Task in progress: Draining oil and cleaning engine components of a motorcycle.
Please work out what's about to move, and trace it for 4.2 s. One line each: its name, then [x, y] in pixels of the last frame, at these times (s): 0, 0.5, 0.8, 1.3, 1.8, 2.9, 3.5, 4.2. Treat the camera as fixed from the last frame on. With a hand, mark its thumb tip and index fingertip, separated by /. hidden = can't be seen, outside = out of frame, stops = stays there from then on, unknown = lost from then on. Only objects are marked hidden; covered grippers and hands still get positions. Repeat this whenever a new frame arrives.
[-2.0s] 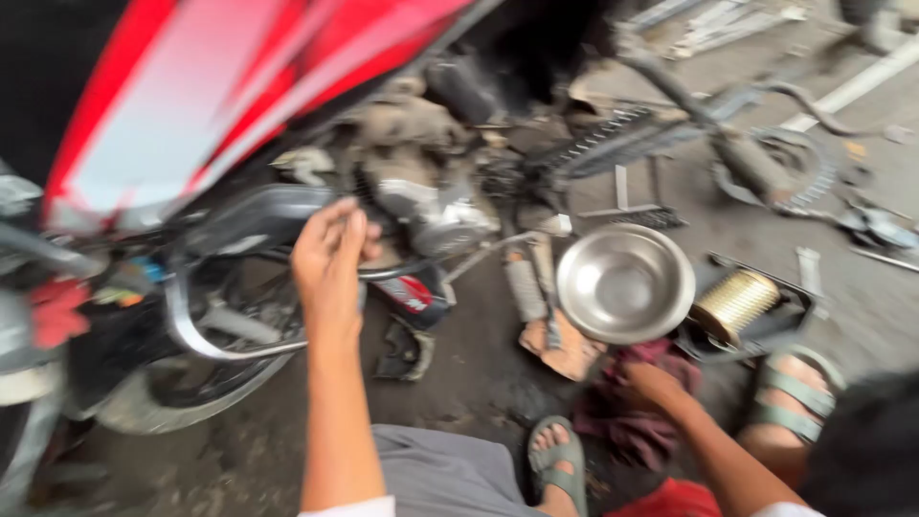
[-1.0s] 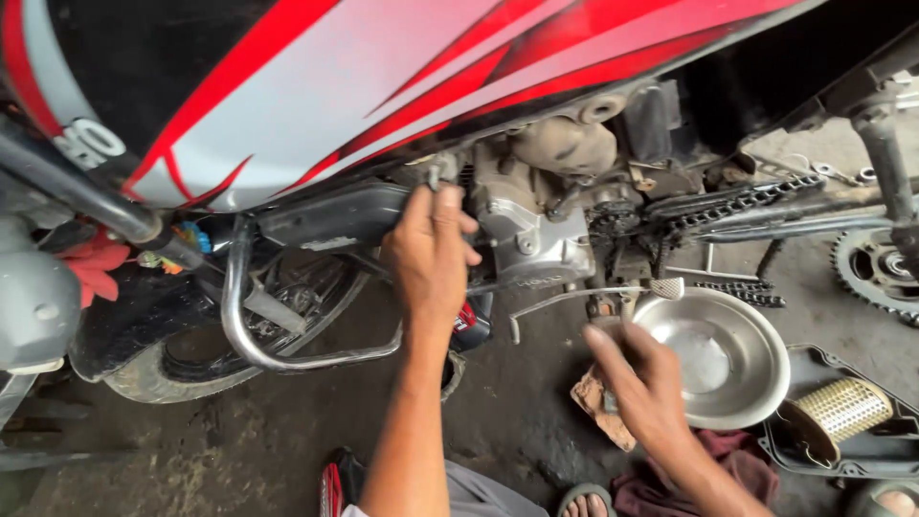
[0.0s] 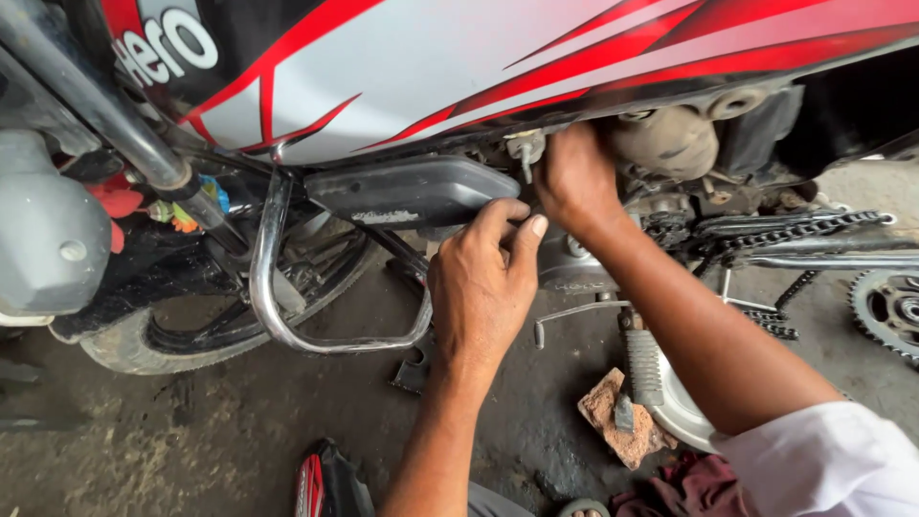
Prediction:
small metal fuel valve lever: [526, 161] [526, 161] [521, 172] [529, 167] [527, 174] [518, 184] [514, 184] [504, 178]
left hand: [540, 217]/[524, 213] [534, 224]/[518, 219] [511, 191]/[541, 196] [513, 171]/[543, 193] [533, 178]/[526, 207] [518, 186]/[543, 206] [516, 184]/[528, 199] [507, 179]/[519, 196]
right hand: [540, 175]/[551, 137] [519, 121]/[530, 111] [514, 126]/[529, 113] [512, 138]/[536, 120] [514, 136]/[528, 123] [558, 211]/[561, 194] [555, 231]/[554, 211] [473, 129]/[475, 115]

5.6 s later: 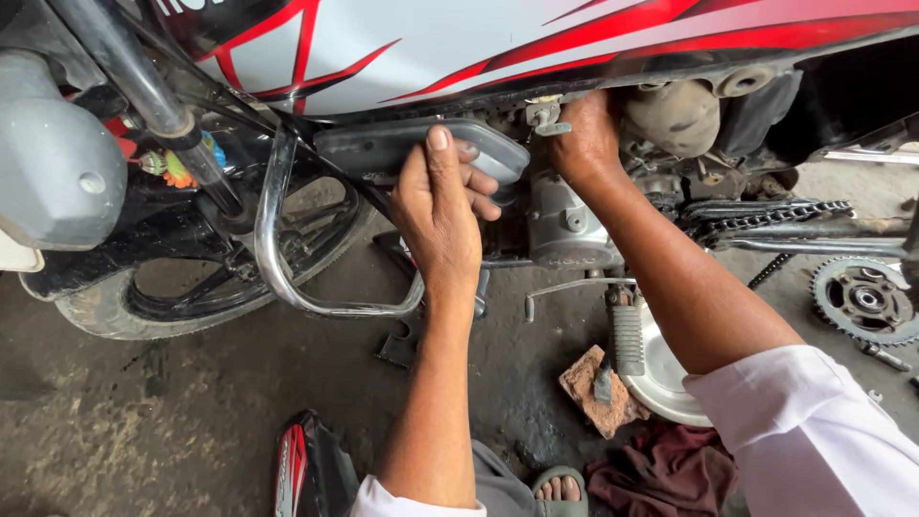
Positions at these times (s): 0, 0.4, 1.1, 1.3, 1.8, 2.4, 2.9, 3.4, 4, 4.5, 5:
round steel bowl: [679, 359] [679, 359] [679, 359] [679, 359] [679, 359] [679, 359] [679, 359] [662, 350] [692, 431] [654, 360] [632, 275]
grey rubber fuel hose: hidden hidden hidden hidden hidden [611, 125] [648, 192] [662, 209] [603, 121] [606, 115] [608, 134]
left hand: [435, 133]/[476, 155] [430, 133]/[472, 155] [434, 131]/[473, 155] [435, 134]/[470, 155] [454, 134]/[478, 157] [608, 197]/[608, 154] [636, 190]/[650, 184] [657, 201]/[663, 184] [623, 177]/[631, 157] [625, 185]/[626, 172] [600, 180]/[634, 153]
right hand: [544, 107]/[566, 84] [540, 98]/[548, 86] [545, 105]/[562, 80] [540, 104]/[554, 84] [546, 137]/[561, 90] [660, 190]/[662, 178] [757, 244]/[752, 233] [670, 395]/[669, 401] [781, 476]/[784, 468] [777, 380]/[779, 381] [742, 292]/[745, 267]

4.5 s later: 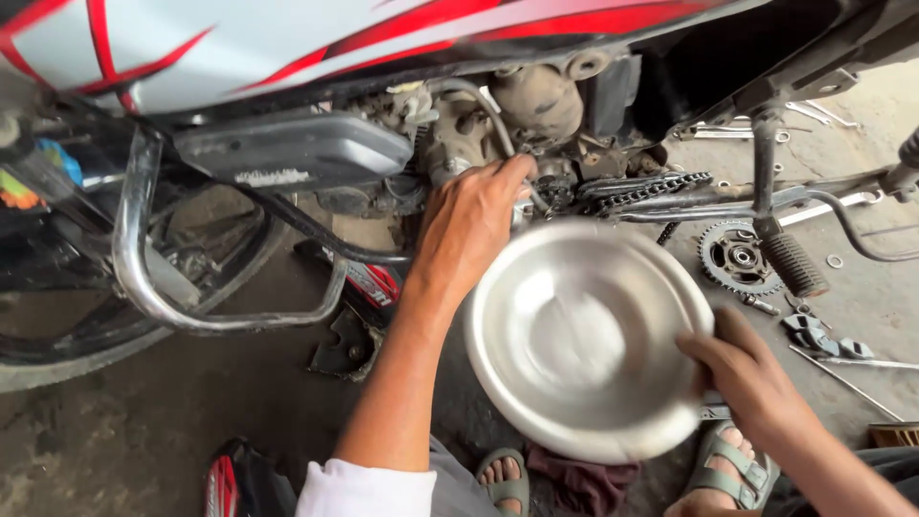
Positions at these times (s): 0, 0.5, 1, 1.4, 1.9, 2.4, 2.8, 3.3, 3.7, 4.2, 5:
round steel bowl: [589, 339] [554, 265] [564, 264] [571, 264] [570, 282] [583, 280] [596, 282] [612, 282] [612, 283] [613, 281] [588, 273]
grey rubber fuel hose: [497, 124] [504, 139] [544, 143] [544, 143] [527, 170] [529, 158] stops
small metal fuel valve lever: [418, 115] [418, 115] [445, 123] [428, 135] [428, 135] [428, 135] [450, 136] [439, 133] [425, 140] [429, 134] [431, 129]
left hand: [524, 186]/[522, 175] [503, 184]/[529, 155] [479, 131]/[463, 150] [544, 191]/[518, 162] [537, 160]/[520, 157] [552, 189]/[535, 176] [506, 136]/[473, 151] [514, 129]/[506, 152] [494, 162]/[476, 165] [507, 161]/[483, 164] [387, 252]/[396, 258]
right hand: [690, 337]/[693, 336] [647, 265]/[647, 241] [658, 267]/[656, 239] [659, 270]/[655, 248] [657, 289]/[660, 269] [676, 287]/[677, 263] [689, 288]/[685, 262] [706, 293]/[700, 267] [704, 292]/[699, 265] [704, 290]/[698, 259] [692, 272]/[685, 242]

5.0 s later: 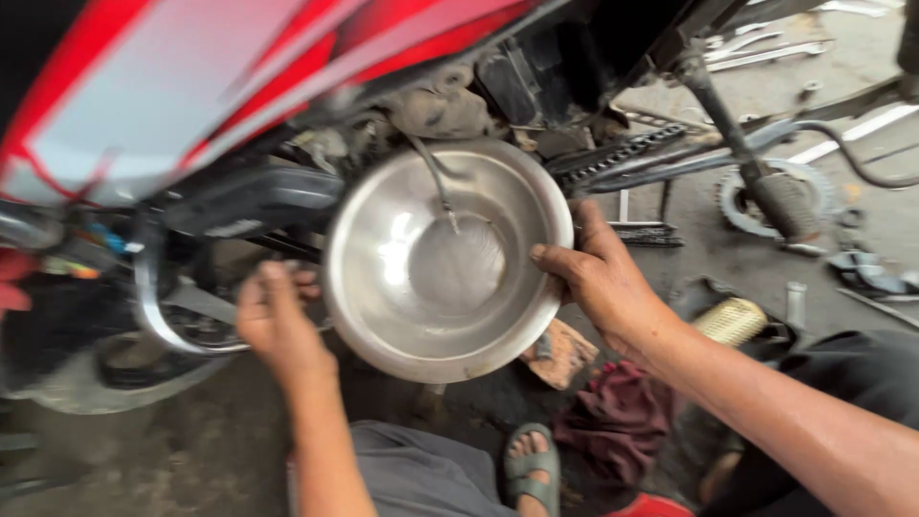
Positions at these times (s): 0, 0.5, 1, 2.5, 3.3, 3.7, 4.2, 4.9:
left hand: [271, 266]/[291, 267] [294, 272]/[321, 270] [290, 277]/[315, 268] [294, 270]/[312, 251] [299, 269]/[321, 253] stops
right hand: [536, 247]/[544, 218] [534, 252]/[542, 210] [527, 247]/[534, 215] [521, 240]/[530, 209] stops

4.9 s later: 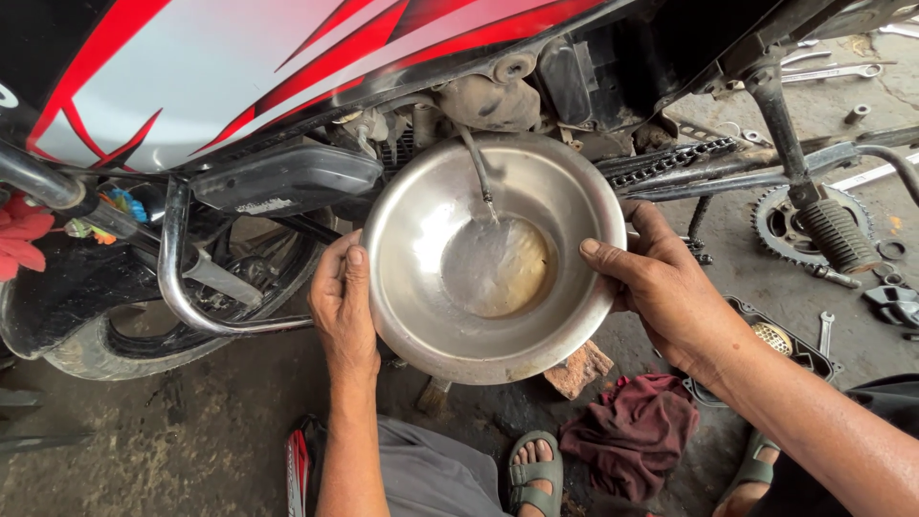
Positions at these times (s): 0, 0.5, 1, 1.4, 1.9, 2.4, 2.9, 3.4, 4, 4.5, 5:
right hand: [589, 240]/[590, 214] [587, 242]/[572, 236] [589, 241]/[571, 239] [597, 241]/[580, 243] [598, 242]/[577, 241] [597, 246]/[578, 245] stops

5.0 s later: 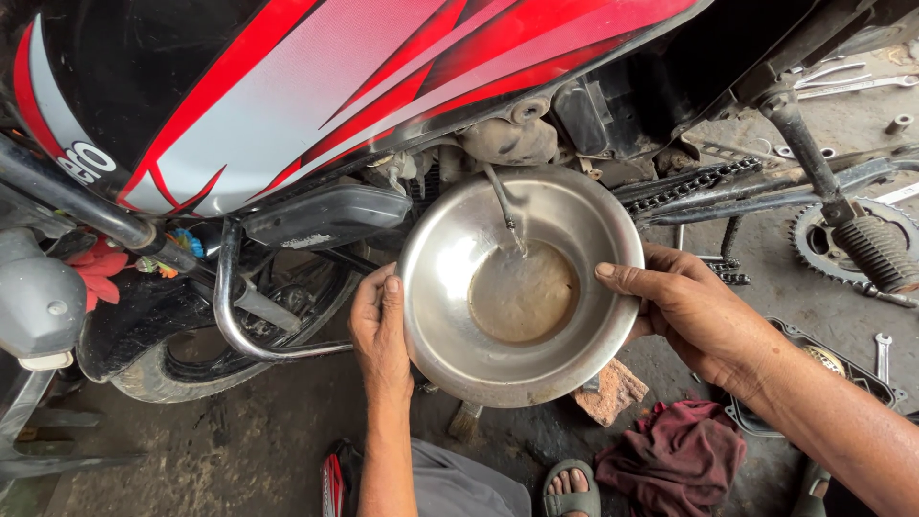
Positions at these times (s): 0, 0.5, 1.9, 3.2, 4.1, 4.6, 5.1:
round steel bowl: [521, 286] [526, 284] [537, 289] [531, 290] [530, 306] [533, 309] [539, 309]
grey rubber fuel hose: [494, 181] [494, 181] [494, 181] [496, 180] [461, 185] stops
small metal fuel valve lever: [398, 175] [398, 175] [422, 177] [409, 177] stops
left hand: [390, 281]/[401, 266] [415, 234]/[395, 232] [402, 177]/[431, 186] [514, 184]/[501, 164] [510, 234]/[497, 217] stops
right hand: [606, 267]/[590, 269] [611, 274]/[598, 252] [621, 279]/[602, 257] [615, 279]/[600, 255] [612, 294]/[597, 271] [615, 297]/[600, 271] [620, 297]/[607, 268]

